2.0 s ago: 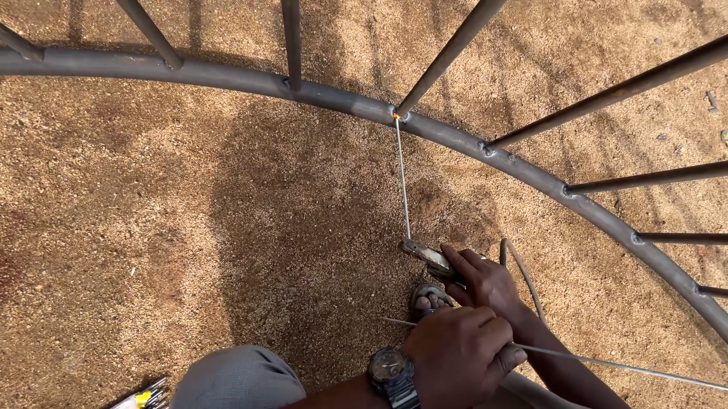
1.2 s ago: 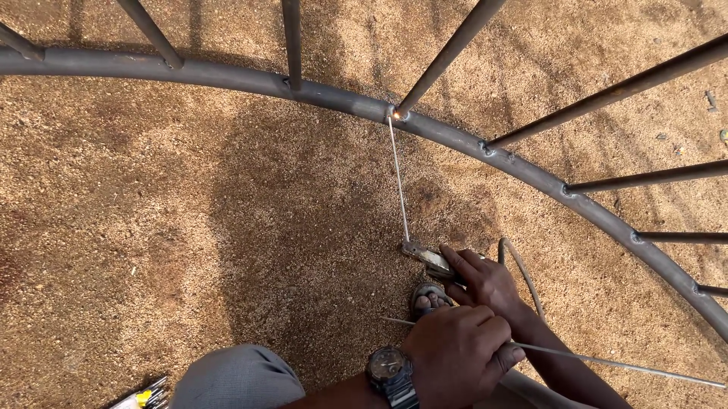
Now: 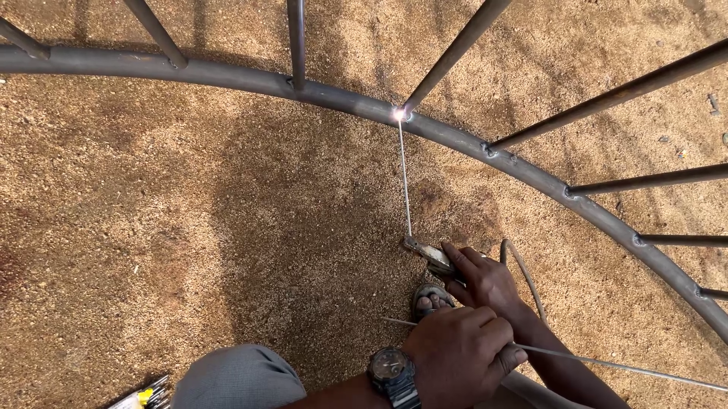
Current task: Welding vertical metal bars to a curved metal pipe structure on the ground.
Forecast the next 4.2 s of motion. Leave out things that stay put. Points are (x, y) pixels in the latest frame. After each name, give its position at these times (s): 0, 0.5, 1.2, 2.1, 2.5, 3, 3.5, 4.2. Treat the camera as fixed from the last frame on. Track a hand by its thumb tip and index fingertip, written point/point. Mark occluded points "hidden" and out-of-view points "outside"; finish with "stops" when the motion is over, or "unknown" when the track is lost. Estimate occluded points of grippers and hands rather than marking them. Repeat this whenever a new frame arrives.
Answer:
welding electrode holder with clamped electrode: (436, 258) (436, 258) (434, 260) (436, 259) (436, 258) (430, 272) (448, 250) (432, 171)
spare thin grey welding rod: (557, 353) (558, 354) (557, 354) (557, 355) (557, 354) (546, 341) (526, 295) (471, 167)
left hand: (523, 357)/(496, 351) (527, 357)/(498, 348) (525, 360)/(497, 349) (524, 358)/(496, 351) (527, 360)/(496, 349) (517, 347)/(490, 337) (504, 305)/(477, 302) (428, 218)/(415, 213)
right hand: (447, 282)/(445, 242) (447, 283)/(445, 243) (445, 286)/(442, 245) (447, 282)/(446, 243) (446, 283)/(446, 242) (437, 294)/(437, 256) (454, 278)/(457, 241) (427, 198)/(429, 168)

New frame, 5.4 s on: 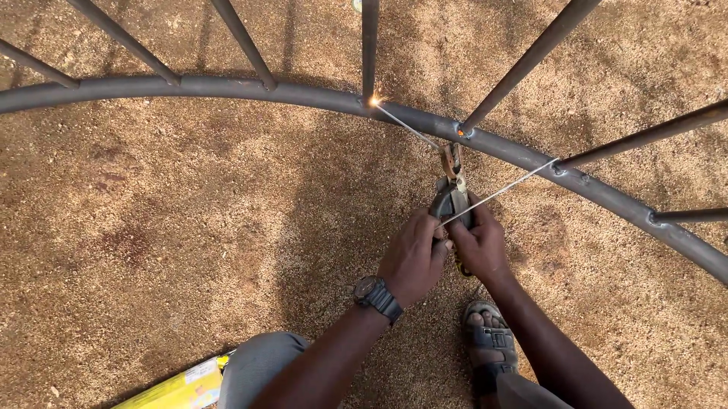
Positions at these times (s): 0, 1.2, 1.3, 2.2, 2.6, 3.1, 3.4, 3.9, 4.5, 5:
welding electrode holder with clamped electrode: (455, 195) (457, 201) (456, 201) (444, 196) (399, 177) (393, 189) stops
spare thin grey welding rod: (496, 194) (502, 199) (501, 199) (456, 170) (348, 174) (366, 177) (365, 178) (368, 177) stops
left hand: (445, 240)/(435, 234) (447, 240)/(435, 237) (447, 240)/(435, 237) (434, 238)/(422, 232) (393, 197)/(400, 205) (409, 196)/(410, 209) (406, 198)/(410, 209) (411, 199)/(411, 213) (407, 198)/(405, 209) (411, 198)/(412, 209)
right hand: (451, 219)/(463, 193) (449, 220)/(453, 201) (448, 221)/(451, 201) (460, 232)/(463, 185) (422, 210)/(402, 158) (405, 218)/(394, 180) (401, 220)/(392, 181) (400, 218)/(392, 182) (395, 218)/(387, 179) (399, 218)/(394, 180)

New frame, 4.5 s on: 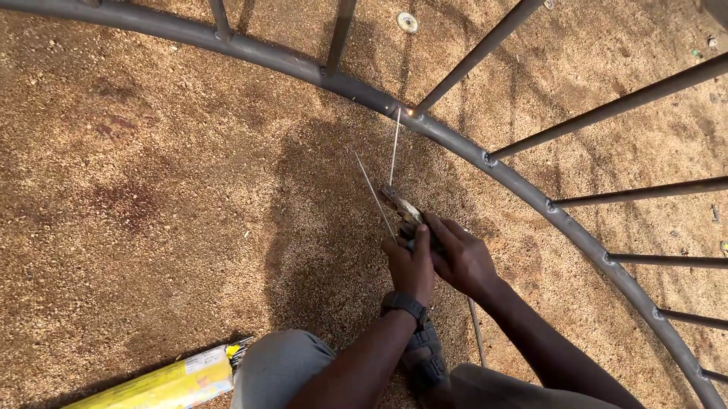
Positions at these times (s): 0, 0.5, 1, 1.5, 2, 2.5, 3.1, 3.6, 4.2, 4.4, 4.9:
welding electrode holder with clamped electrode: (409, 214) (413, 213) (414, 213) (417, 217) (419, 217) (420, 217) (437, 227) (444, 233) (439, 231) stops
spare thin grey welding rod: (375, 197) (380, 198) (382, 197) (382, 199) (386, 200) (389, 201) (389, 210) (360, 185) (503, 232) (497, 225) (511, 249)
left hand: (420, 228)/(405, 237) (424, 228)/(412, 238) (426, 227)/(412, 239) (431, 230)/(413, 237) (432, 230)/(419, 242) (433, 230)/(418, 240) (442, 240)/(427, 249) (398, 228)/(391, 239) (446, 280)/(445, 273) (440, 278)/(440, 275) (453, 283)/(445, 278)
right hand: (424, 247)/(427, 209) (426, 247)/(430, 211) (429, 247)/(431, 211) (431, 251)/(434, 211) (433, 252)/(436, 213) (433, 251)/(438, 215) (451, 259)/(455, 218) (456, 261)/(460, 222) (450, 259)/(455, 220) stops

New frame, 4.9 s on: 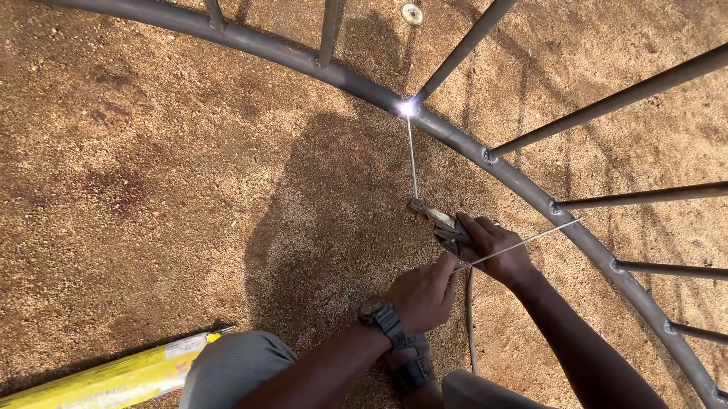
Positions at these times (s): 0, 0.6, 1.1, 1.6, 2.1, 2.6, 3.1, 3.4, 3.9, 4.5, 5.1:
spare thin grey welding rod: (516, 244) (508, 238) (517, 248) (511, 243) (502, 234) (507, 241) (506, 247) (505, 247) (505, 250) (495, 234) (502, 246)
left hand: (455, 276)/(448, 271) (444, 285)/(441, 274) (451, 292)/(448, 281) (448, 294)/(446, 284) (442, 293)/(441, 270) (437, 295)/(442, 277) (438, 300)/(440, 285) (438, 301)/(441, 283) (440, 300)/(441, 285) (442, 292)/(441, 279) (438, 301)/(439, 283)

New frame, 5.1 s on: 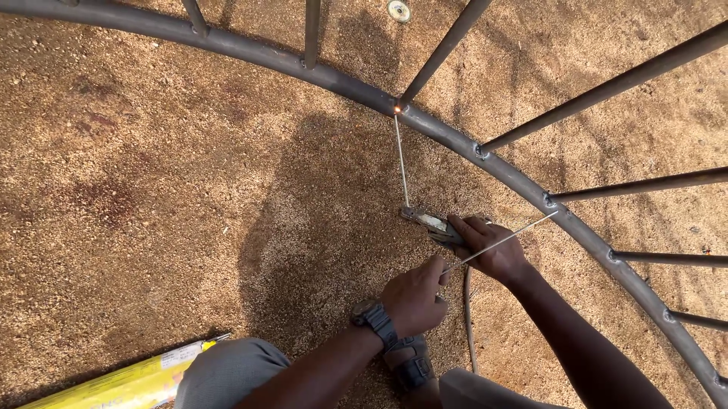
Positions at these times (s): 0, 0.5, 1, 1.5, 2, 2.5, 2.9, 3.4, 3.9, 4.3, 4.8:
spare thin grey welding rod: (499, 242) (501, 246) (502, 251) (501, 256) (502, 260) stops

